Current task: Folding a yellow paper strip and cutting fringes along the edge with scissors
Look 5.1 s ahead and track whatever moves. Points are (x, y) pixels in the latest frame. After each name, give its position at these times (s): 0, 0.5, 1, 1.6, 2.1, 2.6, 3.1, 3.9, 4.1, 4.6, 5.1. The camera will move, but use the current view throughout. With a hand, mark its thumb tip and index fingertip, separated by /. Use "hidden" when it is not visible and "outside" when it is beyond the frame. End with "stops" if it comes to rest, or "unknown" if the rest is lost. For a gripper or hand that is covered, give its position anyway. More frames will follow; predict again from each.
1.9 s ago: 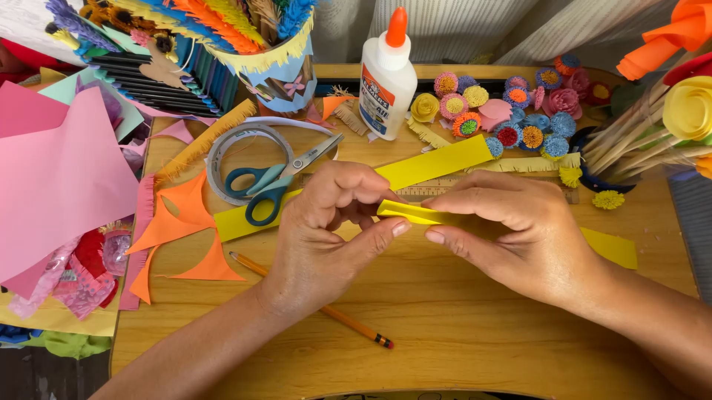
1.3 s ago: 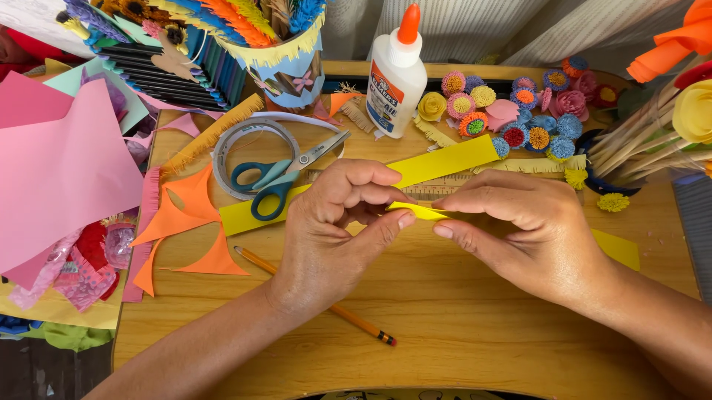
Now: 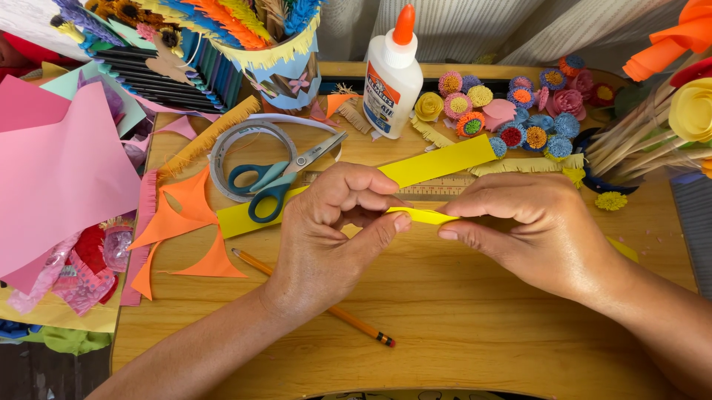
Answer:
folded yellow paper strip: (484, 224) (494, 226) (491, 230) (493, 225) (507, 219) (494, 222) (462, 234) (595, 238) (602, 241) (496, 241) (485, 244)
left hand: (406, 217)/(391, 190) (406, 218)/(393, 193) (412, 224)/(402, 191) (397, 204)/(399, 196) (393, 202)/(393, 196) (393, 197)/(396, 197) (382, 210)/(387, 211) (420, 255)/(420, 228) (441, 305)/(410, 223) (437, 296)/(418, 220) (435, 298)/(427, 223)
right hand: (440, 234)/(442, 217) (435, 237)/(441, 222) (435, 226)/(441, 228) (444, 235)/(460, 219) (451, 218)/(444, 198) (436, 217)/(435, 215) (442, 220)/(430, 215) (445, 228)/(417, 226) (445, 227)/(411, 225) (470, 244)/(481, 235) (495, 252)/(507, 257)

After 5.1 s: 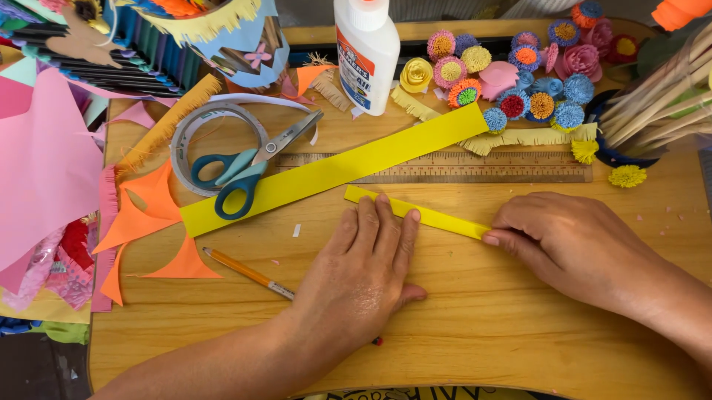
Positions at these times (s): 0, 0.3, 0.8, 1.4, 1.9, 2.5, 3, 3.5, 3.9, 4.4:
folded yellow paper strip: (478, 231) (480, 232) (476, 231) (480, 231) (465, 238) (468, 239) (475, 241) (469, 241) (470, 240) (494, 241)
left hand: (425, 291)/(413, 212) (426, 293)/(413, 210) (426, 293)/(409, 207) (417, 238)/(404, 200) (411, 226)/(404, 216) (415, 211)/(409, 209) (405, 217)/(390, 214) (386, 214)/(387, 216) (390, 214)/(390, 216) (400, 212)/(395, 220)
right hand: (490, 238)/(504, 243) (491, 239)/(508, 243) (487, 235)/(502, 224) (522, 245)/(476, 230) (478, 251)/(473, 224) (478, 253)/(484, 234) (483, 246)/(515, 248) (480, 244)/(503, 239) (481, 245)/(503, 241) (469, 248)/(478, 225)

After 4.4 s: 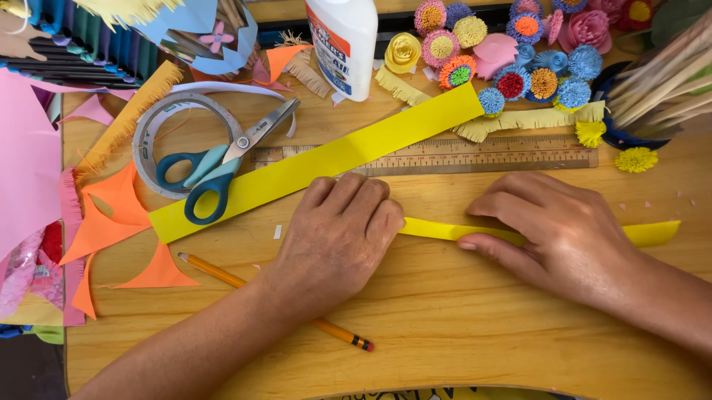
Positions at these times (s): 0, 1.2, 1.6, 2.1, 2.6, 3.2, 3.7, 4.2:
folded yellow paper strip: (489, 234) (600, 242) (607, 250) (609, 260) (632, 259) (455, 231) (495, 279) (475, 293)
left hand: (387, 207)/(383, 216) (406, 239)/(401, 230) (405, 240)/(402, 191) (418, 242)/(408, 171) (404, 224)/(403, 215) (388, 210)/(360, 128) (369, 182)/(320, 108) (351, 166)/(305, 102)
right hand: (463, 241)/(473, 216) (423, 243)/(424, 224) (425, 238)/(430, 237) (428, 235)/(427, 236) (447, 225)/(447, 225) (456, 237)/(459, 225) (445, 245)/(410, 214) (424, 250)/(409, 244)

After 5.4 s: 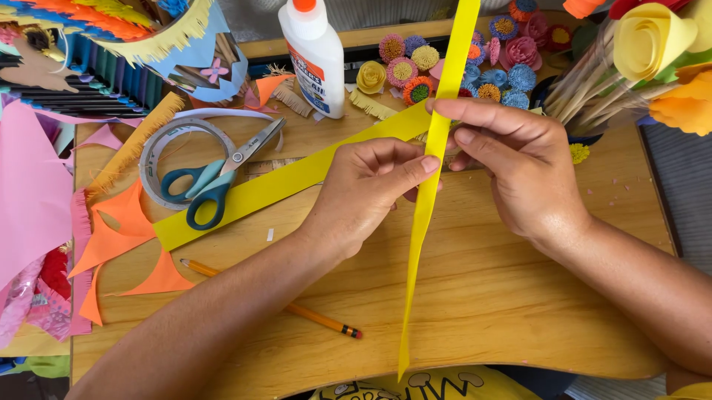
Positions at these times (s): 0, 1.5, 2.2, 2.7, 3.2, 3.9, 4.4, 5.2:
folded yellow paper strip: (436, 144) (442, 150) (447, 135) (456, 129) (457, 130) (463, 121) (465, 120) (471, 86)
left hand: (435, 162)/(436, 162) (442, 174)/(435, 179) (436, 170)/(436, 176) (442, 178)/(440, 181) (442, 180)/(432, 185) (433, 174)/(440, 177) (436, 181)/(439, 184) (430, 174)/(438, 176)
right hand: (456, 135)/(441, 106) (442, 149)/(446, 120) (445, 149)/(455, 91) (444, 150)/(451, 105) (443, 147)/(450, 105) (441, 152)/(452, 104) (446, 152)/(457, 103) (441, 148)/(451, 103)

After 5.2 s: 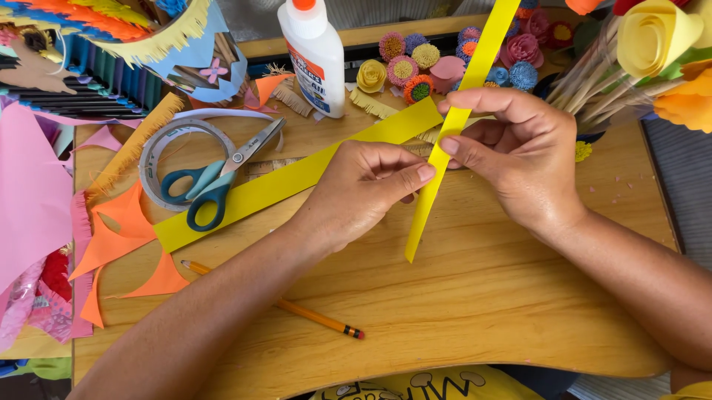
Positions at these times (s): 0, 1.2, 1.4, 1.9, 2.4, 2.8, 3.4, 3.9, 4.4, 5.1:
folded yellow paper strip: (473, 83) (481, 76) (481, 77) (484, 70) (487, 66) (487, 63) (496, 56) (503, 46) (503, 69) (538, 202)
left hand: (432, 172)/(440, 175) (430, 169)/(435, 181) (430, 169)/(433, 181) (429, 172)/(430, 185) (431, 177)/(432, 191) (428, 173)/(429, 189) (429, 179)/(428, 196) (428, 187)/(423, 201) (434, 218)/(419, 221) (363, 104)/(354, 97)
right hand: (443, 146)/(453, 100) (442, 146)/(450, 102) (442, 146)/(450, 100) (443, 147)/(450, 106) (441, 150)/(447, 112) (431, 164)/(438, 140) (443, 152)/(453, 126) (450, 144)/(461, 117) (467, 128)/(478, 106) (683, 252)/(634, 240)

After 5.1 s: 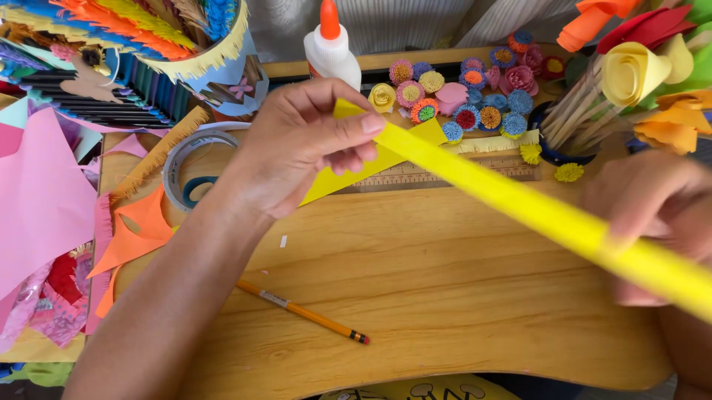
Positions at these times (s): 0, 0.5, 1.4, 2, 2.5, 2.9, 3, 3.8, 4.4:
folded yellow paper strip: (534, 211) (568, 193) (539, 211) (546, 239) (565, 234) (580, 200) (577, 199) (578, 191) (593, 171)
teal-handled scissors: (200, 191) (200, 191) (239, 181) (238, 175) (337, 189) (404, 148) (396, 147) (400, 166) (418, 161)
left hand: (379, 122)/(371, 117) (424, 181)/(410, 184) (207, 208)/(222, 167) (215, 210)/(207, 184) (306, 232)/(319, 198) (399, 199)/(403, 153) (401, 198)/(397, 160) (404, 217)/(396, 185) (428, 214)/(408, 190)
right hand: (658, 256)/(615, 243) (428, 175)/(420, 160) (403, 176)/(387, 171) (394, 183)/(383, 179) (413, 166)/(401, 160) (441, 138)/(439, 115) (443, 137)/(441, 120) (454, 135)/(448, 118) (456, 125)/(465, 107)

